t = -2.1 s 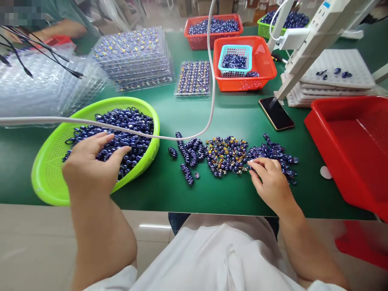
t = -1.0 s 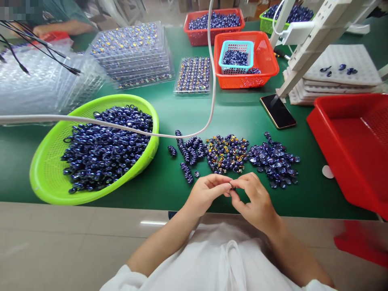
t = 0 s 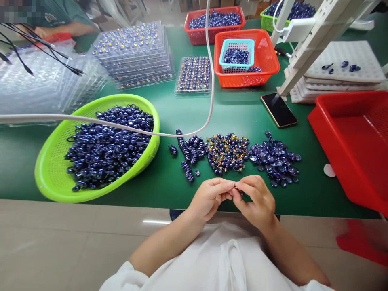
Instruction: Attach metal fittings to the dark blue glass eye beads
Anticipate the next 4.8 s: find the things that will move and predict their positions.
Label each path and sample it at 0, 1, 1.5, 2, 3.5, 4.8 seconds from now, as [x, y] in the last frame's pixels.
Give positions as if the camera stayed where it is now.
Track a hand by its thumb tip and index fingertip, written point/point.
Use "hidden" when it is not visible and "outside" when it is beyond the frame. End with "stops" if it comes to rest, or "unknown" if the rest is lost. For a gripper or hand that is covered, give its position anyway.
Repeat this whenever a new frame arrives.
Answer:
dark blue bead with metal fitting: [235, 186] [233, 190] [234, 188] [231, 194] [232, 186] [229, 188]
small dark blue bead shell: [198, 172] [209, 176] [215, 179] [229, 180] hidden hidden
left hand: [235, 183]/[236, 187] [208, 183]/[208, 175] [215, 180]/[220, 177] [232, 182]/[230, 177] [232, 190]/[237, 180] [230, 184]/[235, 179]
right hand: [236, 190]/[235, 188] [238, 191]/[235, 193] [239, 191]/[237, 192] [236, 196]/[233, 197] [233, 184]/[237, 188] [237, 189]/[232, 188]

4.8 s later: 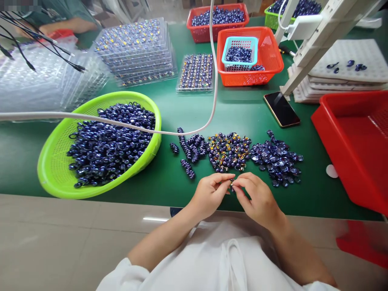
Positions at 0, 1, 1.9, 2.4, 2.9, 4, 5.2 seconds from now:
dark blue bead with metal fitting: [231, 188] [231, 189] [233, 187] [235, 188] [236, 190] [237, 191] [239, 185]
left hand: [232, 183]/[237, 178] [235, 186]/[236, 183] [236, 186]/[236, 180] [233, 188]/[235, 181] [234, 190]/[237, 184] [235, 189]/[238, 187] [241, 182]/[240, 179]
right hand: [238, 188]/[233, 188] [239, 198]/[227, 199] [241, 188]/[236, 184] [241, 187]/[236, 182] [244, 189]/[237, 185] [241, 187]/[238, 189] [245, 183]/[242, 181]

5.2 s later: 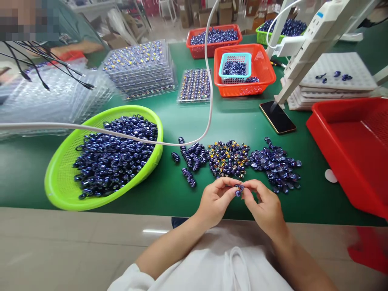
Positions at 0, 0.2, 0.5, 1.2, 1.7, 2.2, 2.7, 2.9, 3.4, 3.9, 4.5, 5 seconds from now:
dark blue bead with metal fitting: [239, 192] [235, 190] [234, 190] [238, 191] [237, 199] [239, 201] [240, 192] [237, 191] [238, 200] [238, 202] [235, 204] [226, 199]
left hand: [241, 189]/[240, 186] [236, 188]/[234, 184] [235, 187]/[232, 182] [234, 197]/[239, 188] [232, 199]/[239, 194] [235, 200]/[240, 196] [236, 196]/[237, 185] [239, 198]/[239, 189] [239, 196]/[237, 196] [246, 215]/[249, 194] [242, 212]/[245, 198] [229, 212]/[227, 188]
right hand: [245, 190]/[242, 188] [243, 192]/[240, 185] [240, 193]/[239, 186] [240, 192]/[239, 187] [237, 197]/[232, 189] [239, 199]/[234, 192] [243, 191]/[237, 185] [244, 192]/[236, 186] [239, 198]/[234, 191] [239, 206]/[235, 205] [236, 209]/[231, 207] [227, 204]/[220, 191]

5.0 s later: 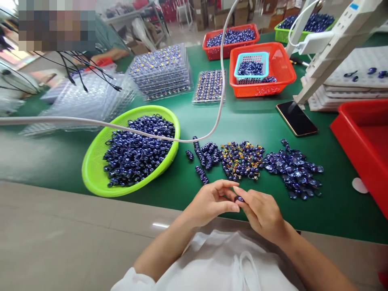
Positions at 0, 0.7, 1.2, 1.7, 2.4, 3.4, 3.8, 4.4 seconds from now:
dark blue bead with metal fitting: hidden hidden [253, 190] [252, 193] hidden [249, 197] [245, 197] [244, 200]
left hand: [243, 212]/[240, 188] [175, 158]/[169, 146] [253, 196]/[253, 187] [252, 194]/[253, 193] [250, 197]/[247, 191] [212, 185]/[209, 175] [209, 181]/[211, 177] [244, 195]/[240, 184]
right hand: [240, 204]/[234, 190] [252, 179]/[250, 177] [258, 189]/[256, 190] [260, 197]/[257, 194] [252, 204]/[248, 196] [255, 199]/[252, 201] [251, 198]/[250, 201] [249, 203]/[248, 204]

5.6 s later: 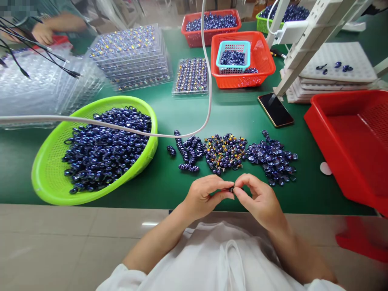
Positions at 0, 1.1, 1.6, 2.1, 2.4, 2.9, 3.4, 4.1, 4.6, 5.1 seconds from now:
left hand: [233, 196]/[237, 187] [228, 181]/[227, 178] [230, 184]/[230, 182] [231, 188]/[235, 180] [233, 190]/[236, 184] [231, 186]/[233, 184] [233, 187]/[235, 183] [230, 189]/[235, 183] stops
right hand: [236, 188]/[237, 192] [240, 185]/[236, 184] [234, 192]/[231, 189] [237, 186]/[235, 189] [235, 186]/[237, 189] [240, 197]/[230, 200] [239, 192]/[235, 191] [238, 190]/[234, 188] [237, 186]/[234, 186] [236, 186]/[233, 187]

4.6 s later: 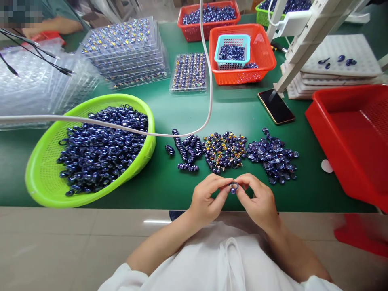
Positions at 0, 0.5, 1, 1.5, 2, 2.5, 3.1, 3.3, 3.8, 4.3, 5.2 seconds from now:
dark blue bead with metal fitting: [233, 188] [231, 188] [228, 181] [228, 181] [227, 182] [228, 184] [230, 185] [231, 185] [233, 188] [230, 191] [233, 194]
left hand: [228, 188]/[236, 182] [229, 189]/[236, 184] [229, 180]/[231, 177] [231, 179]/[230, 175] [228, 181]/[227, 175] [230, 183]/[228, 176] [227, 185]/[232, 178] [227, 185]/[234, 178] [229, 189]/[236, 181] [225, 189]/[234, 184] [232, 189]/[231, 191]
right hand: [237, 185]/[234, 186] [236, 185]/[233, 187] [273, 183]/[271, 180] [245, 189]/[241, 187] [237, 187]/[233, 186] [235, 186]/[232, 182] [235, 185]/[232, 181] [236, 185]/[232, 182] [234, 186]/[230, 178] [230, 187]/[225, 180] [236, 193]/[231, 186]

